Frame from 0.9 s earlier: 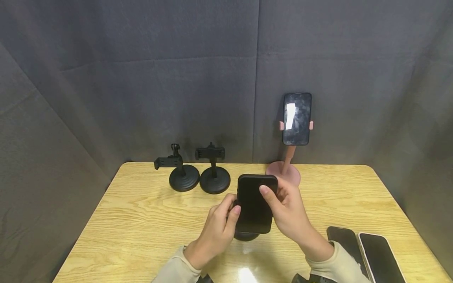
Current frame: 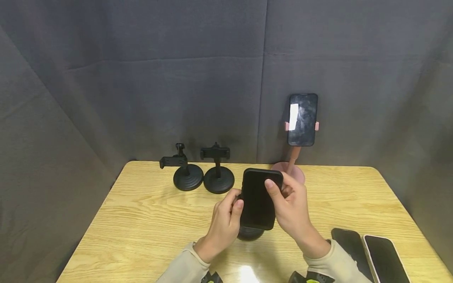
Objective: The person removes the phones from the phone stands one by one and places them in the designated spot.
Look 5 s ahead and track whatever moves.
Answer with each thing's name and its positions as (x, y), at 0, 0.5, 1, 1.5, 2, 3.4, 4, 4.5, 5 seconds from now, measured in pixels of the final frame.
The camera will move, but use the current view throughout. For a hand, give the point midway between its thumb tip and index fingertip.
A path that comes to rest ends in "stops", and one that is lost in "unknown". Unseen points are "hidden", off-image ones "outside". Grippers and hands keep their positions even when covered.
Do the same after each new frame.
left hand: (245, 194) (244, 196) (245, 198) (245, 200) (246, 201) (247, 206) stops

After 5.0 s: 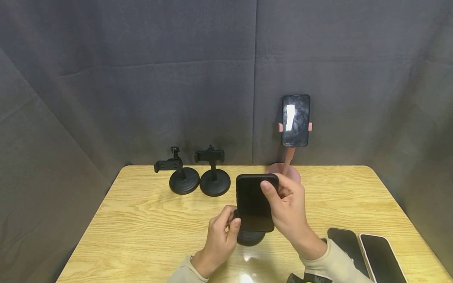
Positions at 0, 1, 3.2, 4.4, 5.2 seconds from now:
black smartphone: (256, 203) (256, 204) hidden (301, 175) (311, 202)
left hand: (242, 210) (242, 210) (239, 214) (242, 221) (242, 220)

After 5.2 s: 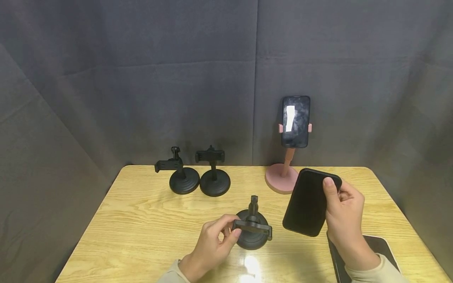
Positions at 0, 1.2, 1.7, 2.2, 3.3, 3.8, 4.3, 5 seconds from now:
black smartphone: (311, 202) (308, 220) (309, 229) (309, 233) (311, 233) (311, 232) stops
black phone stand with round base: (253, 225) (251, 224) (251, 224) (252, 223) (246, 203) (246, 189) (248, 180) (249, 174)
left hand: (242, 220) (240, 218) (241, 219) (242, 215) (238, 189) (239, 175) (242, 166) (246, 159)
right hand: (315, 177) (313, 194) (312, 205) (312, 210) (315, 213) (315, 212) (315, 209) (317, 206)

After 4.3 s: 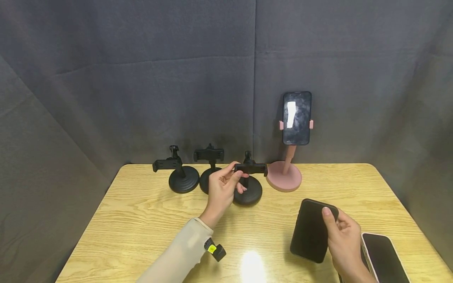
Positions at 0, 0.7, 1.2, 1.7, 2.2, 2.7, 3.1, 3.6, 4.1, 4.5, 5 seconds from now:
black smartphone: (314, 230) (316, 230) (315, 230) (315, 231) (315, 231) (315, 232) (315, 232) (314, 233) (312, 235) (312, 237) (313, 241)
black phone stand with round base: (248, 179) (249, 173) (250, 170) stops
left hand: (242, 165) (246, 157) (246, 155) (246, 155) (244, 157) (241, 161) (240, 164) (242, 175) (246, 184) (250, 191) (258, 200)

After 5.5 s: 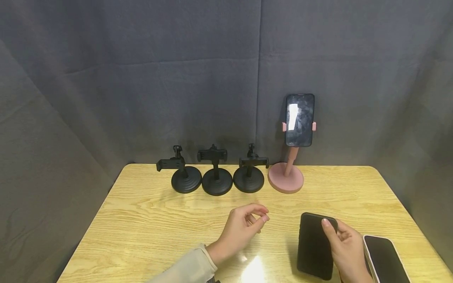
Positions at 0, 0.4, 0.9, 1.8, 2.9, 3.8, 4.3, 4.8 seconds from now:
black smartphone: (316, 246) (322, 245) (325, 247) (327, 250) (324, 254) (322, 254) stops
left hand: (268, 211) (271, 214) (274, 218) (283, 231) (280, 226) (277, 225) stops

